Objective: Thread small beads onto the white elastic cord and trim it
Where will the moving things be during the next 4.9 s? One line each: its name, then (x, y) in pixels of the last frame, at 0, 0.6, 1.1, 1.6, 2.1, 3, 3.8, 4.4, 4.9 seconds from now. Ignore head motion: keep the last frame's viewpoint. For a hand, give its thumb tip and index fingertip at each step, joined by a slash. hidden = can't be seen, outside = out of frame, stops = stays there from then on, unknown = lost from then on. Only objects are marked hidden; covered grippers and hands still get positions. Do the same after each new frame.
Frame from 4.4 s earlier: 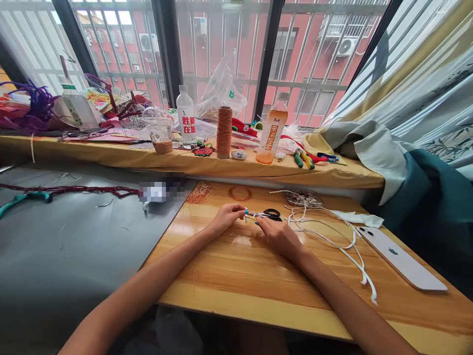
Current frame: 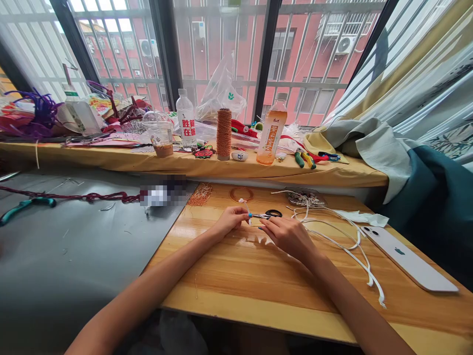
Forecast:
short white beaded cord: (245, 210) (247, 210) (245, 212) (247, 212) (260, 216) (262, 232) (252, 212) (254, 212) (255, 216)
left hand: (254, 214)/(250, 218) (254, 216)/(251, 219) (250, 216)/(248, 219) (254, 216)/(250, 219) (255, 222)/(258, 218) (255, 224)/(258, 225) (251, 216)/(251, 221) (254, 221)/(250, 221) (253, 222)/(253, 221)
right hand: (264, 226)/(262, 222) (261, 227)/(261, 223) (259, 225)/(260, 224) (261, 226)/(264, 232) (263, 224)/(269, 238) (261, 228)/(271, 236) (259, 226)/(258, 223) stops

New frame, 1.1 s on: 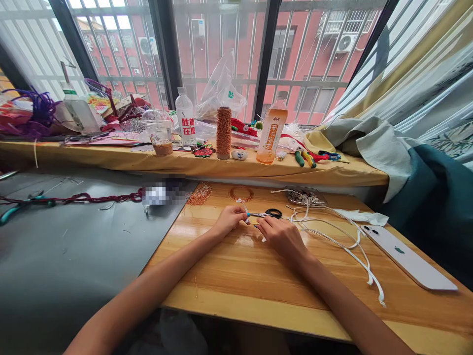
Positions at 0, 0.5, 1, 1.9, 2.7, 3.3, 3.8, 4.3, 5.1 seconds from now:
yellow tweezers: (256, 219) (256, 223) (264, 221) hidden (259, 219) (260, 217) (260, 219) (272, 213) (269, 219)
short white beaded cord: (245, 211) (247, 211) (260, 215) (262, 231) (252, 211) (254, 211) (255, 215) (246, 206) (259, 216)
left hand: (250, 215)/(248, 219) (254, 215)/(250, 218) (255, 221)/(258, 217) (255, 223)/(258, 224) (251, 215)/(251, 221) (254, 220)/(250, 220) (253, 221)/(253, 220) (248, 212)/(244, 214) (248, 218)/(259, 218)
right hand: (259, 225)/(260, 223) (261, 225)/(264, 231) (263, 223)/(269, 237) (261, 227)/(271, 235) (259, 225)/(258, 222) (269, 224)/(261, 221) (268, 225)/(260, 224) (267, 217)/(271, 208) (268, 220)/(263, 214)

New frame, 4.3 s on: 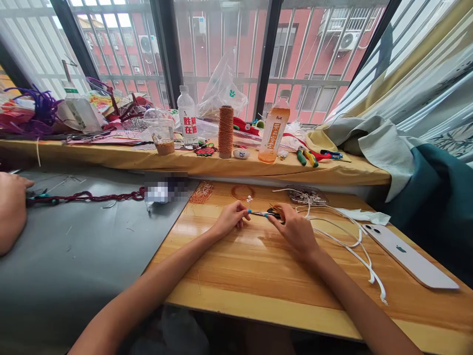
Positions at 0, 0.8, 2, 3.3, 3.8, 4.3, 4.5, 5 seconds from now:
yellow tweezers: (274, 212) (271, 218) (272, 214) (267, 224) (270, 222) (273, 221) stops
short white beaded cord: (248, 205) (261, 215) (263, 215) (258, 225) (260, 218) stops
left hand: (250, 211)/(246, 213) (250, 217)/(261, 217) (256, 221)/(262, 215) (258, 219)/(253, 218) (257, 215)/(254, 215) (254, 216)/(259, 216) stops
right hand: (269, 216)/(273, 207) (270, 219)/(265, 213) (270, 216)/(267, 218) (260, 227)/(258, 230) (261, 223)/(260, 230) (264, 222)/(264, 233) stops

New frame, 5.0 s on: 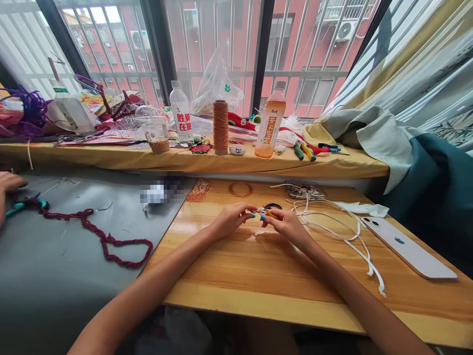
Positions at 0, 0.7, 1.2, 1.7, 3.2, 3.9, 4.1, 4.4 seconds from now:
yellow tweezers: (273, 214) (269, 220) (268, 218) (266, 220) (288, 214) (283, 219) stops
short white beaded cord: (259, 213) (258, 219) (258, 214) (256, 215) (256, 221) stops
left hand: (252, 215)/(256, 211) (256, 218)/(254, 215) (256, 214)/(256, 216) (253, 211)/(253, 215) (252, 225)/(258, 222) (250, 223)/(257, 226) stops
right hand: (263, 216)/(263, 226) (259, 221)/(260, 232) (262, 221)/(261, 228) (261, 223)/(258, 225) (265, 210)/(264, 213) (263, 213)/(262, 213) stops

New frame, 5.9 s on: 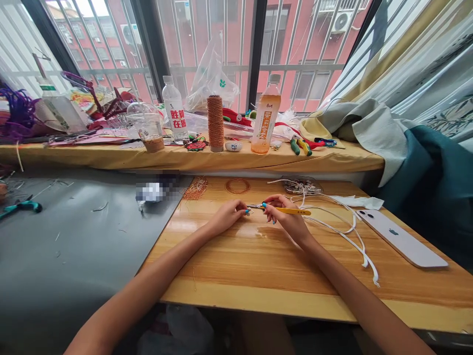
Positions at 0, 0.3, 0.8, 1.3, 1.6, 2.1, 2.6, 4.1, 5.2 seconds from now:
yellow tweezers: (287, 211) (281, 215) (280, 216) (278, 222) (275, 225) (279, 220) (289, 210) (268, 226) (266, 224)
left hand: (247, 212)/(247, 212) (248, 208)/(247, 210) (248, 210)/(247, 213) (250, 215)/(254, 218) (250, 216)/(254, 220) (248, 215)/(252, 216) (241, 205)/(246, 205) (249, 217)/(253, 216) (247, 212)/(249, 211)
right hand: (265, 205)/(265, 203) (261, 209)/(262, 205) (263, 208)/(262, 205) (261, 212)/(261, 210) (259, 215)/(257, 213) (262, 210)/(262, 208) (272, 201)/(273, 199) (259, 217)/(251, 212) (256, 217)/(257, 212)

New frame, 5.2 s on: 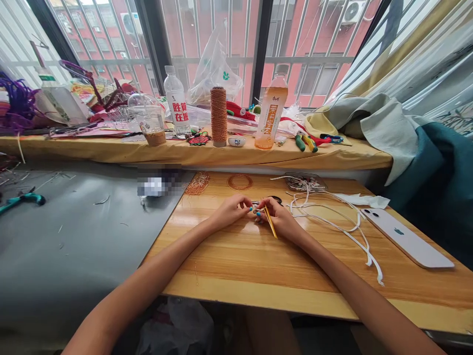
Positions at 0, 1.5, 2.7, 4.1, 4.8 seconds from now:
yellow tweezers: (270, 221) (274, 218) (289, 200) (280, 211) (283, 209)
left hand: (251, 208)/(252, 208) (252, 209)/(254, 206) (245, 202)/(244, 199) (249, 217)/(255, 218) (248, 216)/(254, 212)
right hand: (259, 213)/(261, 209) (262, 209)/(265, 205) (271, 196)/(266, 197) (259, 207)/(255, 210) (264, 202)/(264, 206)

